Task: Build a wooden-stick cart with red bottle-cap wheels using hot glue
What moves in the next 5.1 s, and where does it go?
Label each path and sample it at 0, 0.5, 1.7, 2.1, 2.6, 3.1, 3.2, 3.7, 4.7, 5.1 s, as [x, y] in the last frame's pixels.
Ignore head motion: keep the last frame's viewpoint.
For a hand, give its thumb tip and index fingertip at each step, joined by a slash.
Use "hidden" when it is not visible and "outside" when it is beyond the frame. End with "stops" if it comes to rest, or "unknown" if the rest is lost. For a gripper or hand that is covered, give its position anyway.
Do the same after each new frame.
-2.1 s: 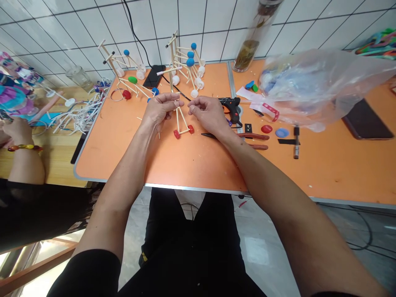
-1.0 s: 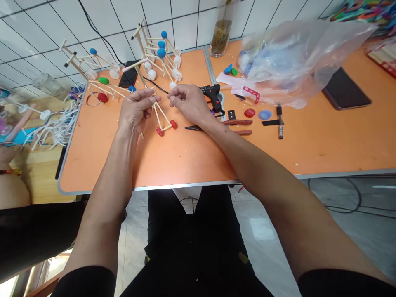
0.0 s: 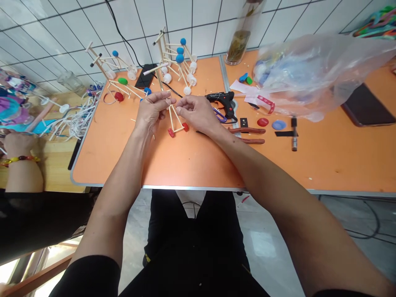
right hand: [175, 110]/[175, 110] [171, 113]/[175, 105] [172, 114]/[177, 109] [178, 107]/[179, 105] [191, 98]/[189, 95] [190, 97]/[189, 95] [190, 98]/[188, 96] [190, 99]/[188, 97] stops

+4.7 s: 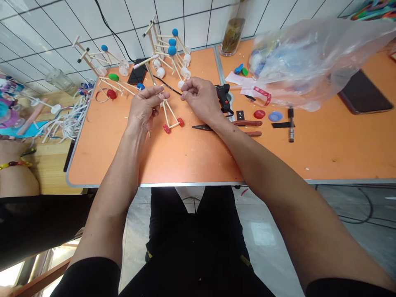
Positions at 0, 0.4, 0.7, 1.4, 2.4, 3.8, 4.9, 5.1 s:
black hot glue gun: [223, 92] [223, 92] [223, 92] [223, 92] [223, 92] [218, 92] [216, 54] [216, 45]
right hand: [185, 96]/[181, 94] [183, 96]/[181, 94] [185, 98]/[181, 95] [187, 99]/[181, 96] [186, 98]/[181, 96] [225, 104]/[227, 91] unknown

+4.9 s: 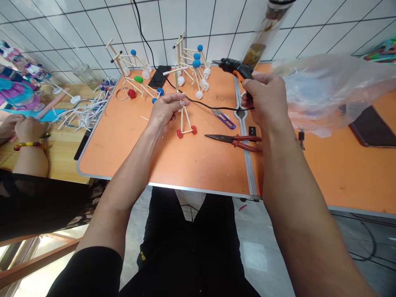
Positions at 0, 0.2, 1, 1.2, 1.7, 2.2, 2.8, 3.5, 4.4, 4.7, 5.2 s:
black hot glue gun: [237, 71] [238, 63] [235, 66] [235, 63] [234, 86] [224, 97] [220, 101] [215, 110] [210, 115] stops

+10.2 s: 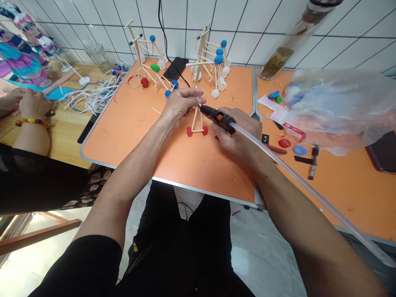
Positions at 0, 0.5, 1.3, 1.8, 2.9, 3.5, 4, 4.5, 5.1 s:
black hot glue gun: [220, 118] [219, 118] [220, 118] [219, 119] [219, 119] [219, 119] [218, 119] [217, 120] [229, 113]

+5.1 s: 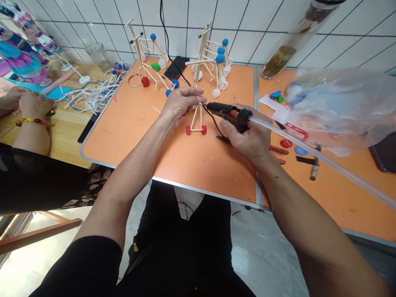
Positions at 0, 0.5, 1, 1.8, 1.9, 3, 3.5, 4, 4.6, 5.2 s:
black hot glue gun: [231, 113] [237, 108] [238, 106] [239, 104] [240, 104] [239, 104] [239, 104] [240, 104] [241, 105] [237, 106]
left hand: [204, 98]/[201, 93] [205, 97]/[201, 92] [203, 98]/[200, 93] [203, 97]/[199, 93] [203, 98]/[199, 93] [202, 98]/[198, 93] [203, 98]/[198, 93] [203, 95]/[199, 93] [205, 70]/[198, 94] [203, 70]/[198, 97]
right hand: [221, 122]/[220, 110] [225, 113]/[223, 108] [225, 111]/[223, 107] [224, 109]/[223, 105] [224, 109]/[223, 104] [224, 109]/[223, 108] [224, 109]/[223, 108] [227, 110]/[223, 108] stops

